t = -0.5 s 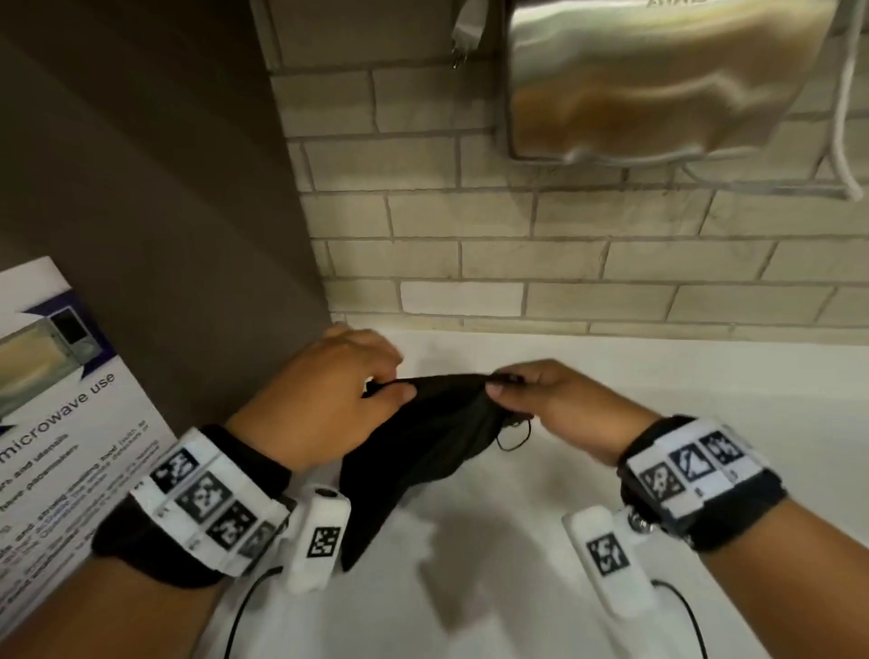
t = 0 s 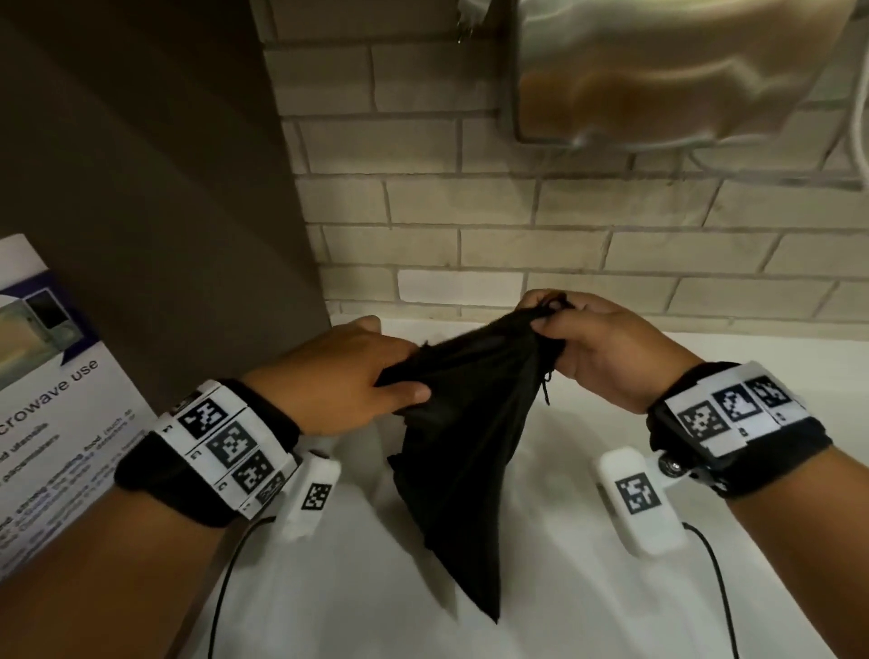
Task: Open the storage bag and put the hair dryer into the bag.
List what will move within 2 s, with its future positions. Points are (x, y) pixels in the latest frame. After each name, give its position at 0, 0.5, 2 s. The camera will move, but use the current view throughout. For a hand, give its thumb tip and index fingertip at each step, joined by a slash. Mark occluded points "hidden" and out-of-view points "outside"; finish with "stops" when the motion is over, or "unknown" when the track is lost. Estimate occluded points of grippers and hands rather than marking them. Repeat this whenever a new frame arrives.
black drawstring storage bag: (464, 435) (423, 445) (382, 452)
left hand: (428, 389)/(411, 396) (299, 362)/(295, 388) unknown
right hand: (537, 328)/(525, 331) (501, 382)/(528, 376) (432, 384)/(456, 362)

